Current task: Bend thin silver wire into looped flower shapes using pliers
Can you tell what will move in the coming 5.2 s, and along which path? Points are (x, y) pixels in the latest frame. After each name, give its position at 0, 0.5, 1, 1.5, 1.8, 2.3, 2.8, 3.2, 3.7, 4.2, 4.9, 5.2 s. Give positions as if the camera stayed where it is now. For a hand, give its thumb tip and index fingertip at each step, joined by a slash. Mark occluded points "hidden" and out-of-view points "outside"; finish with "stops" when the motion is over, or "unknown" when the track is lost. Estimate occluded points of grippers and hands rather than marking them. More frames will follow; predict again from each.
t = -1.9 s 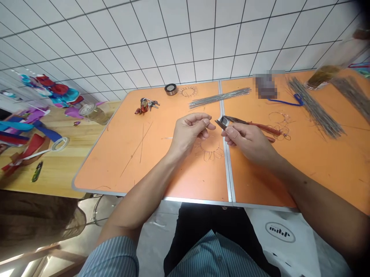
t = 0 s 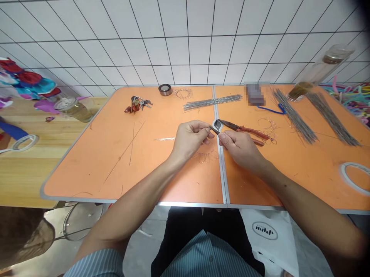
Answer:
small yellow-handled pliers: (219, 134) (218, 134) (230, 145) (232, 147) (233, 148) stops
silver wire ring with petal loops: (207, 152) (207, 152) (207, 152) (207, 152) (207, 152) (204, 151) (207, 152) (206, 149) (203, 145) (205, 147) (206, 150) (204, 155)
short bent silver wire piece: (210, 127) (209, 128) (194, 121) (205, 127) (207, 129) (217, 128) (210, 138) (215, 137) (215, 132) (219, 124) stops
left hand: (210, 130)/(212, 130) (210, 129)/(211, 132) (197, 119)/(194, 119) (202, 118)/(199, 119) (203, 119)/(200, 121) (193, 138)/(193, 140) (202, 136)/(199, 137) (209, 130)/(205, 131) (208, 129)/(205, 132) (210, 132)/(207, 135) (211, 137)/(211, 135) (214, 138)/(210, 140)
right hand: (219, 133)/(224, 148) (218, 135)/(225, 148) (229, 144)/(234, 151) (210, 136)/(204, 132) (210, 129)/(207, 134) (218, 128)/(217, 128) (213, 138)/(215, 142) (218, 136)/(218, 141) (216, 131)/(219, 135) (221, 118)/(225, 121) stops

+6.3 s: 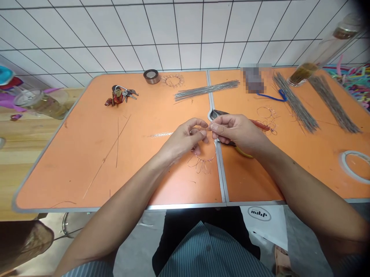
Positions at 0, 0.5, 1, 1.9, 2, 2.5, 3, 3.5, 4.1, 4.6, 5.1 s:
red-handled long-nose pliers: (253, 123) (253, 123) (253, 123) (253, 123) (253, 123) (238, 121) (250, 109) (231, 112) (205, 122) (207, 118) (218, 88)
silver wire ring with petal loops: (201, 154) (201, 154) (202, 150) (201, 142) (201, 143) (195, 133) (191, 131) (189, 128) (181, 126) (184, 124) (197, 128)
left hand: (209, 131)/(207, 131) (208, 133)/(207, 131) (204, 124)/(198, 127) (203, 118)/(195, 122) (202, 118)/(194, 122) (187, 111)/(181, 114) (184, 110)/(179, 113) (177, 107)/(174, 109) (173, 99)/(168, 106) (174, 99)/(169, 105) (192, 107)/(184, 112)
right hand: (208, 126)/(212, 132) (207, 127)/(216, 138) (208, 121)/(212, 136) (208, 125)/(213, 128) (209, 123)/(214, 126) (239, 125)/(240, 123) (254, 110)/(246, 113) (228, 125)/(222, 119) (205, 132)/(202, 134) (203, 129)/(203, 132) (203, 106)/(208, 105)

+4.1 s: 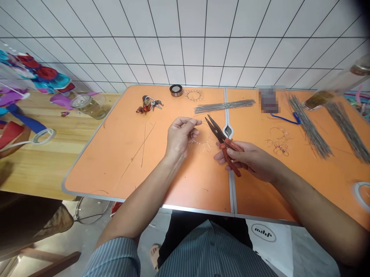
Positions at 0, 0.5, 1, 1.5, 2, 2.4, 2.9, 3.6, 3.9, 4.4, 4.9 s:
red-handled long-nose pliers: (225, 143) (227, 141) (239, 122) (238, 123) (248, 119) (236, 129) (234, 129) (225, 140) (224, 141) stops
silver wire ring with petal loops: (202, 141) (204, 140) (217, 145) (218, 147) (211, 157) (215, 157) (213, 155) (207, 153) stops
left hand: (198, 119)/(193, 123) (199, 119)/(194, 123) (215, 128)/(206, 130) (223, 135)/(218, 135) (214, 141)/(212, 139) (220, 142)/(220, 142) (219, 136)/(217, 138) (207, 126)/(205, 129) (205, 126)/(204, 130) (205, 127)/(204, 133) (204, 129)/(202, 133)
right hand: (222, 149)/(218, 149) (221, 147)/(220, 147) (225, 130)/(227, 126) (225, 134)/(228, 126) (237, 136)/(239, 126) (228, 142)/(228, 135) (229, 137)/(227, 135) (224, 147)/(221, 147) (226, 147)/(222, 148) (226, 146)/(229, 152) (225, 148)/(227, 153)

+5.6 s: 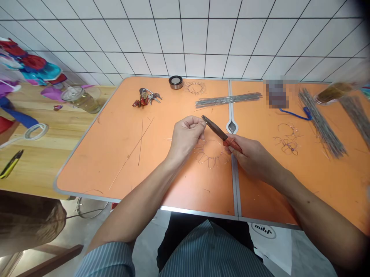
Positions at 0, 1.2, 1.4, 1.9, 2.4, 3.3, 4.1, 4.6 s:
right hand: (228, 146)/(228, 151) (226, 146)/(226, 152) (226, 146)/(225, 152) (227, 147)/(227, 152) (227, 145)/(225, 149) (228, 144)/(225, 147) (232, 143)/(228, 144) (230, 143)/(227, 143)

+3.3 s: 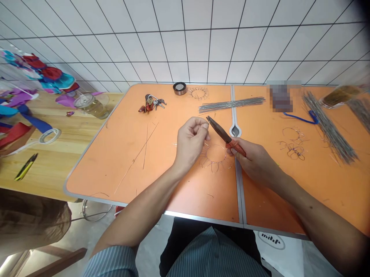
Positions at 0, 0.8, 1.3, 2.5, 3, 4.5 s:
left hand: (208, 124)/(208, 128) (215, 126)/(209, 129) (216, 126)/(214, 129) (214, 127)/(210, 131) (211, 130)/(208, 133) (209, 131)/(201, 134)
right hand: (232, 148)/(229, 151) (236, 147)/(232, 149) (234, 147)/(230, 147) (234, 147)/(233, 151) (234, 145)/(232, 150) (238, 145)/(226, 136)

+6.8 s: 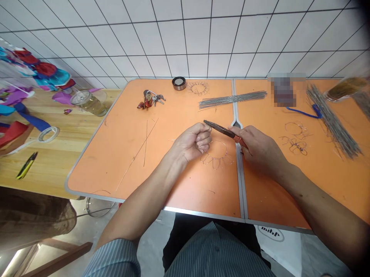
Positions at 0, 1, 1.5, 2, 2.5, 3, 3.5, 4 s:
left hand: (210, 128)/(198, 132) (211, 126)/(204, 130) (205, 119)/(207, 121) (204, 116)/(208, 119) (206, 116)/(208, 120) stops

